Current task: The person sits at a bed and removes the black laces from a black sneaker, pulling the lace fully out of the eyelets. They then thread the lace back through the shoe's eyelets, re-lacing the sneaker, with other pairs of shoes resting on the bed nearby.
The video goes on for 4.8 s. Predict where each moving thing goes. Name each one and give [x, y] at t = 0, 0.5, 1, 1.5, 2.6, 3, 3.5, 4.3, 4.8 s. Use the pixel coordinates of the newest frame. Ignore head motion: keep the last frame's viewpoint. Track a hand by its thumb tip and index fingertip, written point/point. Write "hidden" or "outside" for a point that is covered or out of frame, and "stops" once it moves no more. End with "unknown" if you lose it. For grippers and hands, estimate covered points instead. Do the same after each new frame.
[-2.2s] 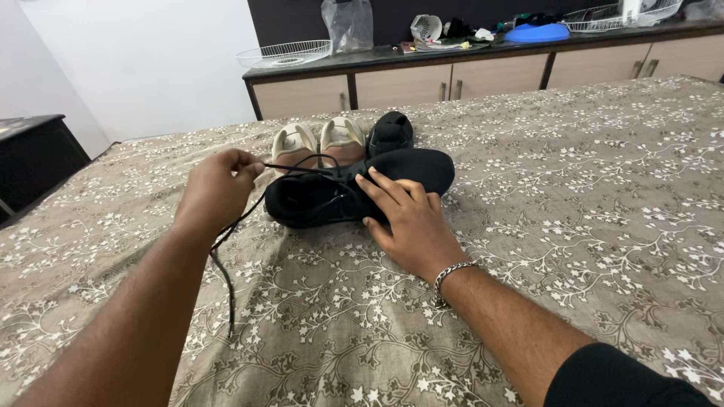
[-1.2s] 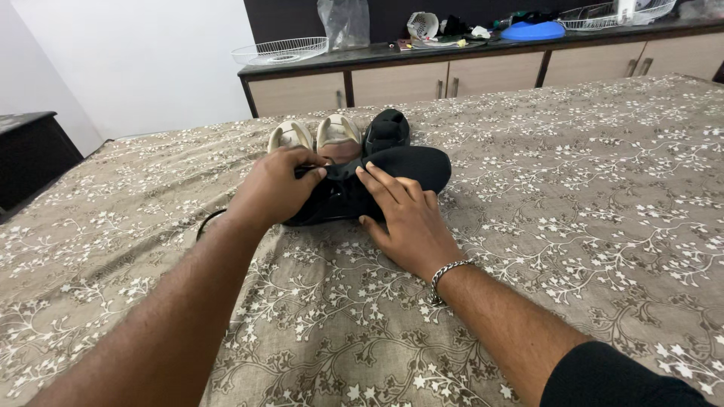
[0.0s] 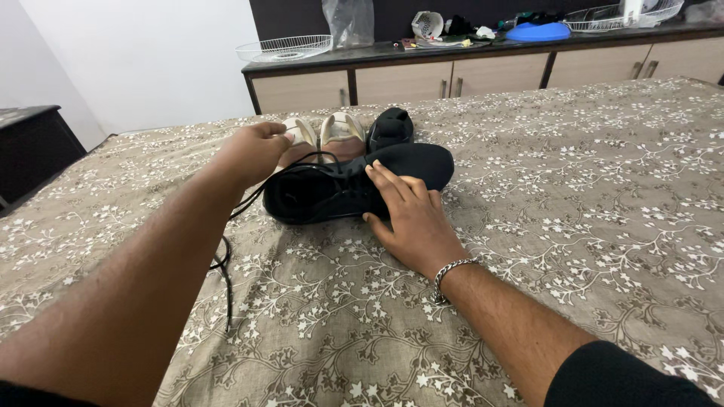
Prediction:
black shoelace: [262, 187] [258, 170] [262, 205] [378, 228] [369, 228] [380, 221] [338, 186] stops
left hand: [296, 136]/[290, 129] [264, 117]/[256, 106] [303, 167]/[321, 158] [365, 238]/[382, 253] [342, 225]/[327, 195] [331, 223]/[319, 195] [336, 221]/[324, 195] [341, 223]/[322, 197] [338, 227]/[321, 196]
right hand: [367, 220]/[371, 166] [368, 221]/[373, 177] [330, 231]/[334, 201] [433, 161]/[428, 149] [371, 234]/[369, 223] [375, 230]/[371, 216] [321, 185]/[317, 173] [323, 189]/[327, 188] [329, 196]/[325, 195]

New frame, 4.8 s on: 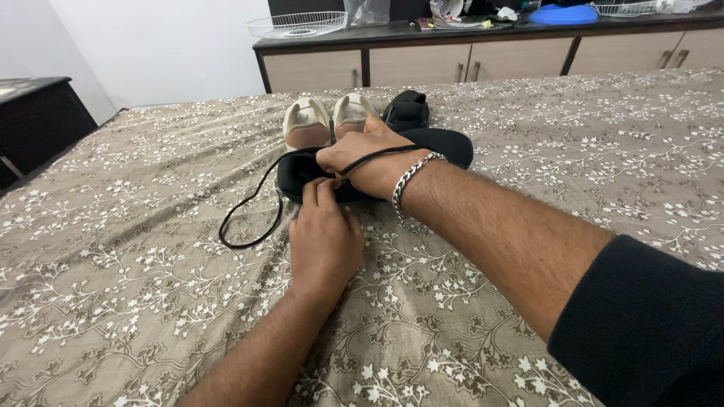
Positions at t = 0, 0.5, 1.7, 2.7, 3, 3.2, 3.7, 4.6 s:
black shoelace: [346, 168] [344, 157] [347, 166] [356, 186] [352, 184] [359, 183] [352, 185] [355, 196]
left hand: [349, 211]/[333, 179] [349, 220]/[335, 179] [353, 215]/[328, 181] [346, 190]/[341, 197] [344, 193]/[341, 200] [355, 211]/[351, 215] [345, 196]/[347, 198] [344, 206]/[346, 207]
right hand: [341, 179]/[337, 179] [336, 173]/[332, 155] [331, 188]/[334, 170] [339, 185]/[366, 208] [345, 193]/[359, 213] [360, 189]/[359, 202] [350, 211]/[350, 216] [360, 195]/[358, 209]

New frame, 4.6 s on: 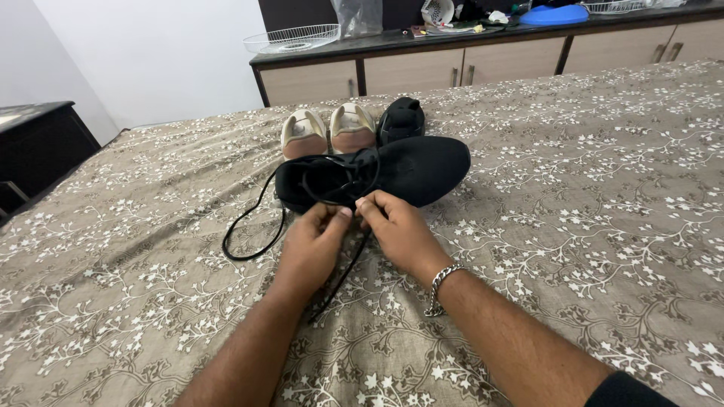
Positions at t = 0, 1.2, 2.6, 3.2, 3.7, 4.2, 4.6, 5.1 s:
black sneaker: [372, 173] [372, 174] [372, 174] [376, 173] [374, 173] [375, 174] [378, 175] [348, 135]
black shoelace: [355, 203] [348, 201] [343, 215] [353, 218] [338, 248] [339, 249] [335, 252] [340, 161]
left hand: [344, 215]/[347, 215] [336, 207]/[343, 210] [323, 197]/[325, 204] [352, 183]/[343, 177] [321, 137]/[326, 128] [323, 154]/[319, 150] [317, 152]/[317, 147] [282, 155]/[287, 163]
right hand: [360, 202]/[359, 217] [349, 217]/[352, 226] [342, 217]/[349, 228] [348, 224]/[344, 216] [342, 221]/[349, 221] [345, 225]/[349, 222] [353, 231]/[358, 229] [363, 180]/[362, 191]

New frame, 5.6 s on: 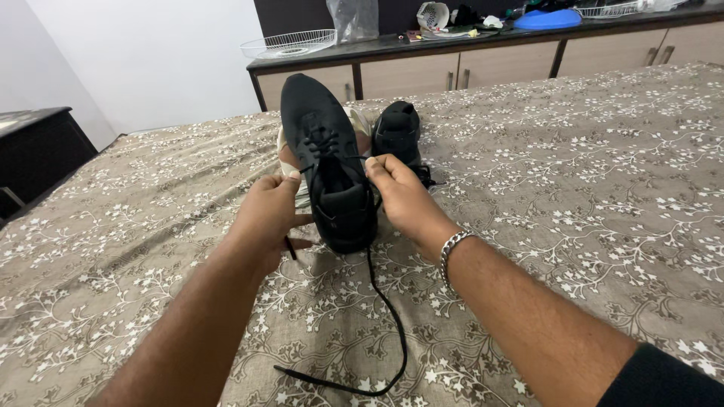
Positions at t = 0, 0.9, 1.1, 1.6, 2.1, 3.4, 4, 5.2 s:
black shoelace: [329, 156] [325, 153] [324, 153] [326, 153] [327, 155] hidden [324, 127] [325, 155]
left hand: [293, 175]/[296, 184] [129, 239]/[82, 236] [202, 215]/[196, 223] [269, 157]/[292, 167] [258, 172]/[277, 171] [361, 112]/[371, 111] [314, 130]/[319, 115] [167, 175]/[158, 165]
right hand: [370, 163]/[362, 180] [503, 166]/[522, 162] [434, 176]/[438, 194] [386, 153]/[386, 166] [396, 146]/[388, 149] [303, 157]/[299, 158] [331, 113]/[317, 120] [453, 78]/[426, 105]

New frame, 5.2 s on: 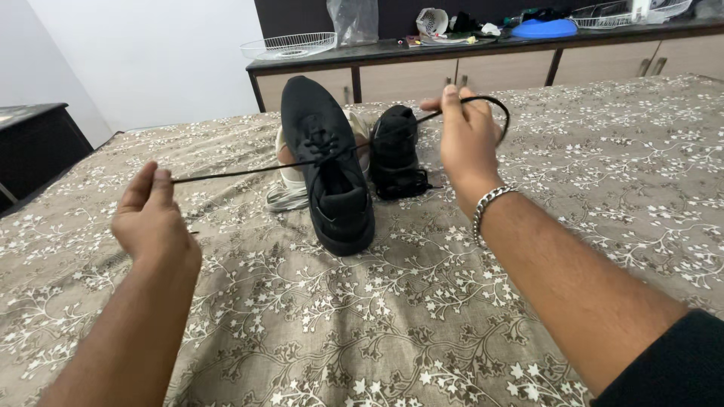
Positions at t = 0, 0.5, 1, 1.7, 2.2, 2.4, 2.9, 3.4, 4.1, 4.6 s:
black shoelace: [322, 157] [323, 157] [324, 157] [324, 154] [326, 147] [329, 146] [330, 148] [337, 141] [334, 146] [329, 140]
left hand: [164, 174]/[155, 164] [200, 223]/[161, 230] [301, 169]/[276, 159] [263, 121]/[287, 123] [315, 110]/[336, 110] [322, 116]/[339, 112] [319, 148]/[309, 127] [330, 149]/[333, 128] [331, 157]/[331, 152] [329, 152]/[319, 137]
right hand: [451, 84]/[424, 110] [424, 162]/[451, 192] [353, 178]/[362, 175] [366, 109]/[353, 124] [327, 119]/[311, 124] [333, 118]/[320, 128] [349, 135]/[336, 129] [338, 138]/[327, 135] [340, 134]/[327, 139] [339, 143]/[334, 135]

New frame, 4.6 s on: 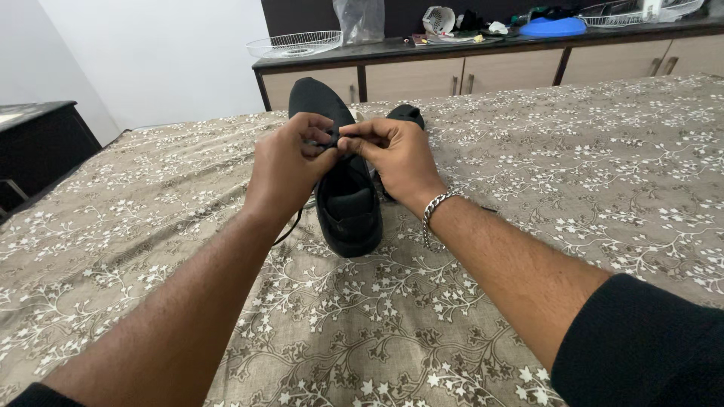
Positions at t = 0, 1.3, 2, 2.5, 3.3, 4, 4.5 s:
black sneaker: [336, 167] [336, 167] [336, 167] [336, 167] [336, 167] [334, 167] [313, 137]
black shoelace: [336, 139] [330, 154] [330, 157] [329, 161] [329, 167] [332, 164] [308, 141]
left hand: [336, 152]/[326, 136] [271, 152]/[256, 143] [265, 147]/[282, 159] [266, 139]/[273, 158] [280, 177]/[289, 186] [365, 244]/[325, 186] [329, 225]/[299, 186]
right hand: [346, 143]/[341, 134] [377, 155]/[383, 156] [380, 138]/[380, 156] [370, 152]/[383, 162] [376, 179]/[387, 190] [430, 189]/[444, 178] [388, 206]/[430, 156]

